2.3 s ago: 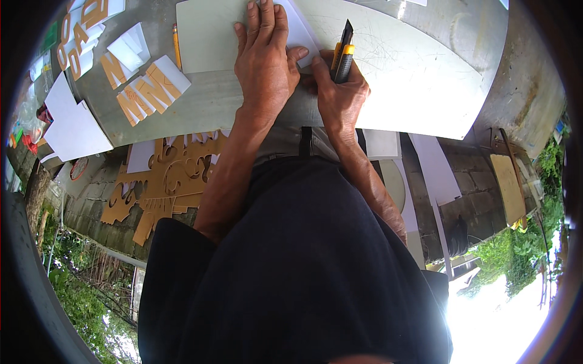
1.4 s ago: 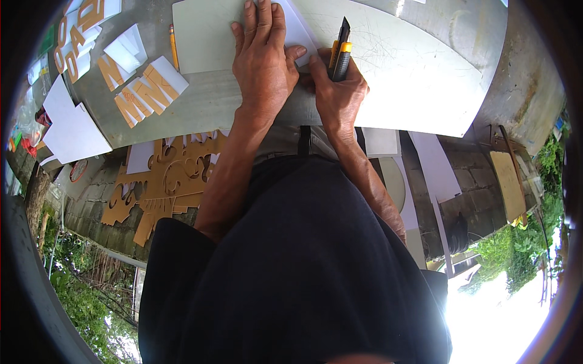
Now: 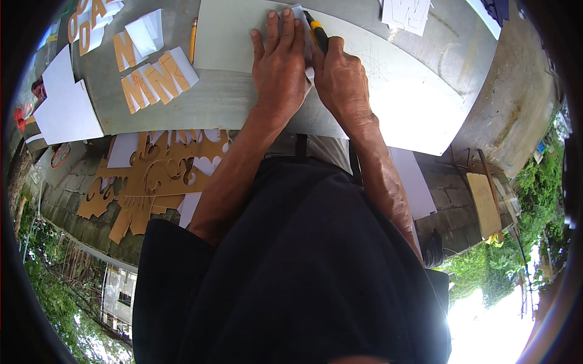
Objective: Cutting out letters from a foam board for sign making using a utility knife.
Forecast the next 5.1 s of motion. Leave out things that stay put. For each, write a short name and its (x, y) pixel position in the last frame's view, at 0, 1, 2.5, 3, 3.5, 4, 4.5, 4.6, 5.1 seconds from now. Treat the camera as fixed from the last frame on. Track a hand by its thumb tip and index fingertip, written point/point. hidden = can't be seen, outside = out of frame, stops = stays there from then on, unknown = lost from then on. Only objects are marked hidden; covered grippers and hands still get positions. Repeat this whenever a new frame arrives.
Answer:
yellow and black utility knife: (317, 31) (326, 76) (314, 32) (314, 37) (326, 84) (338, 88) (339, 44) (344, 43) (327, 44)
short flat metal ruler: (300, 38) (303, 41) (298, 40) (299, 41) (302, 43) (305, 44) (286, 42) (285, 42) (293, 42)
left hand: (301, 60)/(298, 24) (302, 63)/(296, 26) (301, 59)/(300, 23) (305, 62)/(297, 27) (301, 63)/(296, 26) (299, 62)/(296, 25) (285, 60)/(302, 35) (285, 60)/(302, 36) (301, 61)/(301, 29)
right hand: (312, 49)/(329, 54) (324, 98)/(336, 103) (310, 53)/(329, 59) (317, 67)/(328, 69) (325, 105)/(335, 110) (335, 109)/(348, 115) (321, 63)/(351, 61) (322, 61)/(353, 59) (322, 64)/(335, 66)

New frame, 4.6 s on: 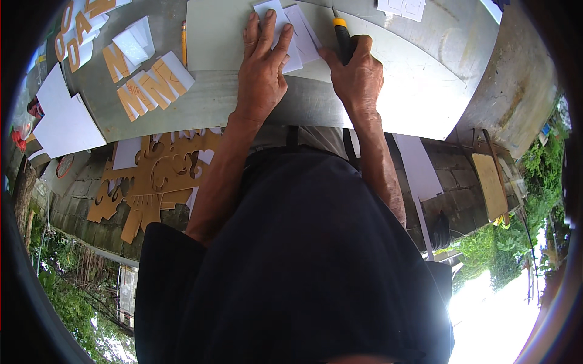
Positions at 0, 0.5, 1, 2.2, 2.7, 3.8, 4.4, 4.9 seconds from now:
yellow and black utility knife: (342, 32) (324, 34) (318, 24) (317, 22) (318, 23) (333, 50) (365, 32) (337, 52)
short flat metal ruler: (280, 35) (288, 34) (292, 31) (295, 33) (295, 34) (294, 31) (273, 28) (287, 37)
white foam piece with pencilled letter: (302, 35) (303, 34) (300, 33) (298, 34) (298, 35) (297, 37) (296, 51) (296, 51)
long thin white foam strip: hidden hidden hidden hidden hidden (300, 26) (334, 25) (399, 56)
left hand: (281, 53)/(297, 28) (298, 53)/(296, 21) (302, 53)/(289, 20) (306, 56)/(290, 20) (305, 55)/(291, 20) (302, 53)/(289, 19) (268, 42)/(243, 15) (261, 33)/(243, 10)
right hand: (320, 52)/(352, 48) (320, 56)/(333, 56) (316, 43)/(331, 50) (316, 43)/(331, 49) (316, 44)/(332, 49) (333, 71)/(347, 74) (354, 44)/(372, 51) (317, 65)/(339, 59)

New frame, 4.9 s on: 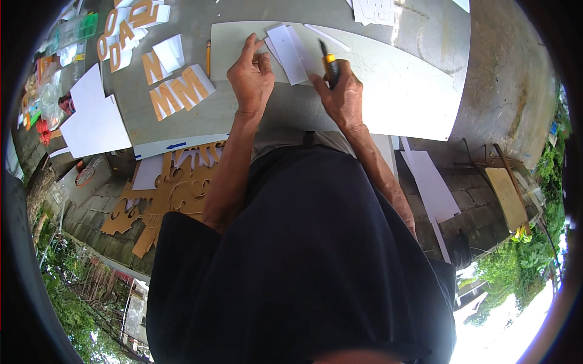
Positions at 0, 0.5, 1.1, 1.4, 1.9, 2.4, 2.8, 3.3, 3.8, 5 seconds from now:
yellow and black utility knife: (330, 64) (335, 65) (389, 95) (374, 78) (323, 69) (342, 71) (346, 75) (346, 75) (347, 74) (332, 63)
short flat metal ruler: (288, 55) (320, 59) (379, 76) (361, 63) (301, 51) (302, 57) stops
white foam piece with pencilled letter: (281, 51) (281, 51) (298, 58) (297, 53) (299, 54) (304, 50) (309, 47) (312, 48) (310, 47) (307, 46)
left hand: (268, 53)/(252, 34) (262, 43)/(264, 15) (279, 61)/(292, 37) (287, 60)/(282, 37) (294, 55)/(294, 32) (300, 65)/(298, 33) stops
right hand: (314, 76)/(332, 70) (324, 85)/(344, 74) (369, 102)/(378, 107) (355, 90)/(371, 90) (306, 80)/(323, 77) (327, 77)/(331, 82) (329, 77)/(331, 82) (329, 77)/(330, 82) (330, 77)/(331, 81) (325, 74)/(331, 78)

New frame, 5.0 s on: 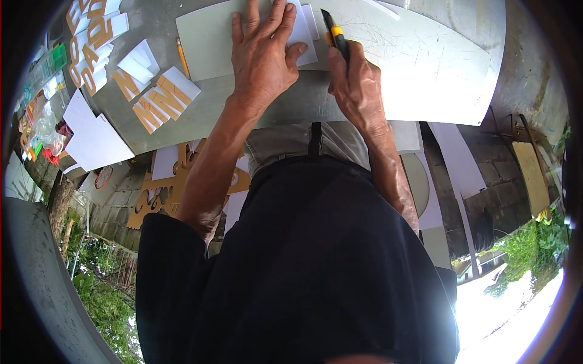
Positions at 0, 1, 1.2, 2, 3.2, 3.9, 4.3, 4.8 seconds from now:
yellow and black utility knife: (337, 36) (319, 28) (317, 29) (321, 49) (316, 28) (321, 53) (328, 72) (350, 32)
short flat metal ruler: (300, 31) (298, 26) (297, 26) (301, 28) (297, 28) (299, 31) (303, 29) (258, 24)
white foam piece with pencilled letter: (293, 26) (280, 32) (279, 32) (282, 34) (280, 34) (281, 36) (282, 35) (287, 31)
left hand: (299, 44)/(290, 7) (304, 48)/(297, 10) (304, 47)/(297, 10) (304, 46)/(295, 12) (304, 46)/(297, 12) (305, 47)/(296, 13) (305, 47)/(296, 10) (247, 50)/(243, 20)
right hand: (330, 53)/(339, 56) (313, 47)/(331, 52) (312, 50)/(330, 54) (323, 77)/(331, 76) (306, 49)/(328, 52) (323, 80)/(331, 80) (325, 89)/(338, 92) (328, 46)/(357, 51)

